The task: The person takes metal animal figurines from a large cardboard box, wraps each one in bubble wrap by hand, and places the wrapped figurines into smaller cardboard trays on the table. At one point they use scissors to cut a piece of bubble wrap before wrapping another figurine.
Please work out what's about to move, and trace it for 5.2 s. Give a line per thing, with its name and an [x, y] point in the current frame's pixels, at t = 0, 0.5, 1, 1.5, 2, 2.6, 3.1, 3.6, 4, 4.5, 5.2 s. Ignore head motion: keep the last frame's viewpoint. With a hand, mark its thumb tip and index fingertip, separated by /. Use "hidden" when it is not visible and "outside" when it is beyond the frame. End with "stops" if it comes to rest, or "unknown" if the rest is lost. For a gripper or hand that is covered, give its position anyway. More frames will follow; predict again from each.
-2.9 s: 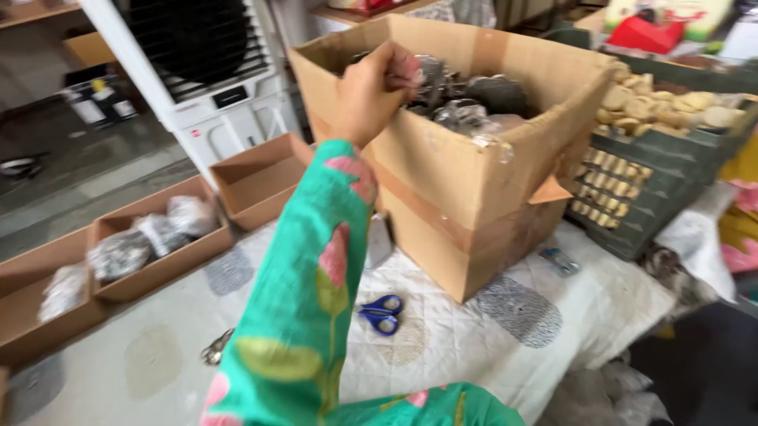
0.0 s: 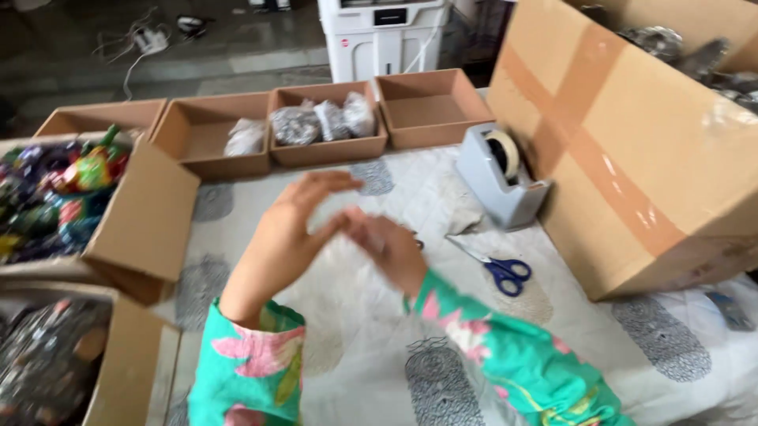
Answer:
clear bubble wrap sheet: [355, 278] [379, 317] [384, 301] [364, 298] [350, 285] [365, 289] [344, 302] [339, 305] [356, 297] [365, 283] [362, 282]
left hand: [362, 212]/[358, 185] [342, 229]/[329, 186] [346, 203]/[355, 192] [330, 207]/[325, 189] [312, 200]/[308, 180] [322, 206]/[323, 197] [308, 206]/[304, 181] [296, 184]/[300, 189] [282, 180]/[299, 192] [276, 182]/[294, 195] [275, 183]/[290, 189]
right hand: [349, 226]/[342, 221] [361, 214]/[345, 200] [377, 202]/[368, 209] [361, 204]/[353, 197] [361, 217]/[341, 190] [366, 198]/[357, 184] [379, 185]/[371, 180] [368, 231]/[347, 182] [388, 196]/[383, 175] [403, 180]/[400, 174] [403, 180]/[399, 170]

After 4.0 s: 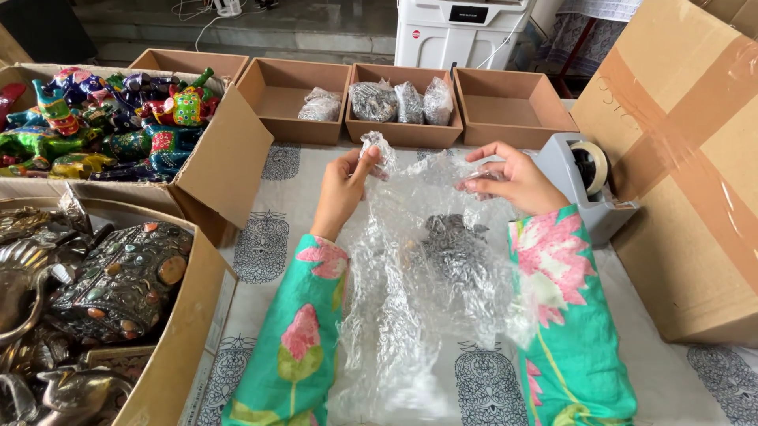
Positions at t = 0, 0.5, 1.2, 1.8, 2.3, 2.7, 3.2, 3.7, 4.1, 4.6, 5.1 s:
clear bubble wrap sheet: [420, 278] [429, 266] [425, 265] [380, 273] [341, 265] [376, 234] [373, 240] [374, 258] [384, 232] [357, 246] [358, 250]
left hand: [373, 148]/[381, 165] [362, 150]/[372, 168] [358, 151]/[368, 161] [358, 145]/[371, 153] [335, 150]/[356, 156] [355, 146]/[344, 128] [372, 144]/[356, 138] [355, 158]/[340, 164] [344, 155]/[351, 145] [358, 206]/[368, 190] [376, 236]/[365, 191]
right hand: [473, 184]/[470, 162] [491, 171]/[487, 164] [491, 171]/[487, 160] [460, 163]/[439, 162] [385, 234]/[374, 231] [411, 187]/[392, 182] [399, 202]/[391, 193] [377, 223]/[378, 208] [422, 217]/[414, 202] [469, 253]/[449, 202] [454, 257]/[442, 221]

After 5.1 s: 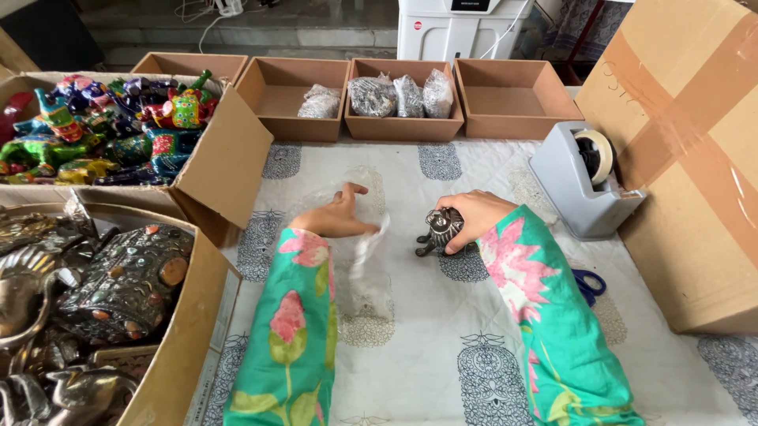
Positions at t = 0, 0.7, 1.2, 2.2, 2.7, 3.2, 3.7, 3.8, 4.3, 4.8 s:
clear bubble wrap sheet: [355, 248] [396, 271] [398, 290] [396, 294] [397, 289] [394, 293] [399, 288] [397, 291] [405, 288] [405, 288]
dark metal lion figurine: [444, 231] [455, 231] [420, 269] [399, 258] [406, 254] [388, 254] [392, 239] [390, 240] [403, 245] [416, 251]
left hand: [373, 234]/[361, 190] [434, 244]/[419, 201] [390, 232]/[386, 228] [369, 222]/[381, 206] [366, 227]/[384, 201] [365, 225]/[380, 193] [355, 241]/[382, 197] [354, 247]/[382, 196] [351, 234]/[371, 186] [404, 209]/[408, 187]
right hand: [451, 254]/[438, 218] [459, 250]/[447, 197] [425, 283]/[410, 236] [415, 278]/[383, 233] [421, 263]/[396, 227] [408, 266]/[376, 231] [403, 252]/[384, 217] [401, 251]/[383, 216] [412, 255]/[388, 222] [433, 249]/[413, 215]

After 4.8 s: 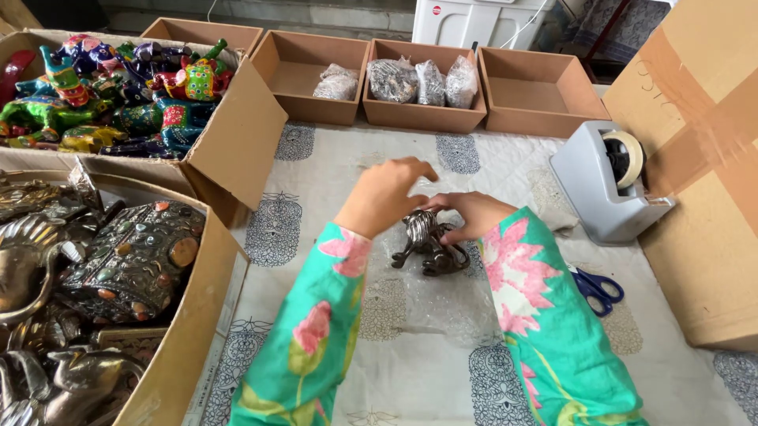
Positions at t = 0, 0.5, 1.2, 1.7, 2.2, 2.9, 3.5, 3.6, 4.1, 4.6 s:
clear bubble wrap sheet: [426, 282] [430, 268] [433, 243] [428, 246] [423, 250] [418, 237] [399, 226] [400, 225] [405, 220] [410, 222]
left hand: [424, 199]/[431, 177] [467, 282]/[469, 254] [445, 238]/[456, 212] [438, 212]/[437, 186] [434, 214]/[439, 186] [432, 214]/[428, 193] [387, 159]/[381, 150] [383, 158]/[369, 152] [383, 173]/[340, 153] [415, 197]/[397, 151]
right hand: [447, 242]/[429, 206] [474, 221]/[459, 186] [477, 199]/[466, 183] [459, 222]/[463, 215] [459, 218]/[459, 214] [459, 210]/[458, 202] [428, 275]/[428, 241] [424, 280]/[427, 237] [418, 289]/[423, 236] [420, 292]/[424, 239]

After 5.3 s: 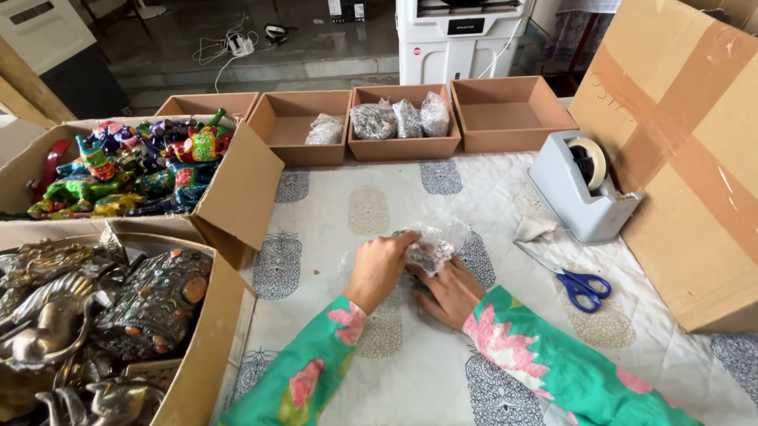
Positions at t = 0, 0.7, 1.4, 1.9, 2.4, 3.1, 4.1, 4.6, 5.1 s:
clear bubble wrap sheet: [424, 248] [425, 248] [424, 253] [428, 252] [417, 256] [421, 251] [406, 259] [413, 249] [415, 251]
left hand: [404, 251]/[417, 235] [408, 264]/[418, 244] [407, 274]/[412, 246] [414, 298]/[419, 254] [407, 290]/[411, 282] [418, 330]/[422, 281] [414, 316]/[401, 314] [423, 291]/[422, 255] [415, 293]/[407, 287]
right hand: [414, 296]/[411, 261] [426, 291]/[423, 262] [436, 285]/[437, 279] [435, 296]/[434, 284] [438, 290]/[436, 286] [436, 290]/[436, 288] [433, 295]/[433, 287] [432, 289]/[433, 282] [430, 289]/[431, 280]

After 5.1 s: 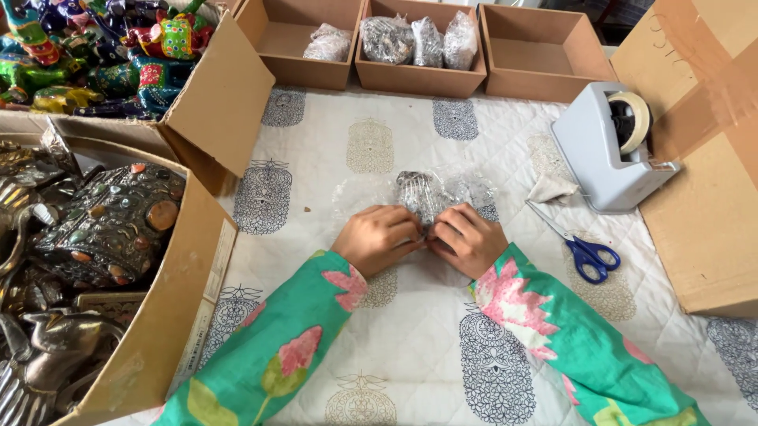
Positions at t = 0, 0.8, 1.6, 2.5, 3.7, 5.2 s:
clear bubble wrap sheet: [424, 199] [423, 194] [412, 206] [430, 197] [419, 196] [409, 210]
left hand: [419, 245]/[411, 237] [420, 224]/[412, 224] [435, 255]/[427, 251] [423, 240]/[424, 231] [418, 236]/[412, 213] [323, 246]/[371, 202]
right hand: [434, 241]/[437, 233] [435, 236]/[428, 231] [437, 244]/[430, 234] [441, 240]/[421, 231] [436, 242]/[435, 240] [444, 232]/[444, 218]

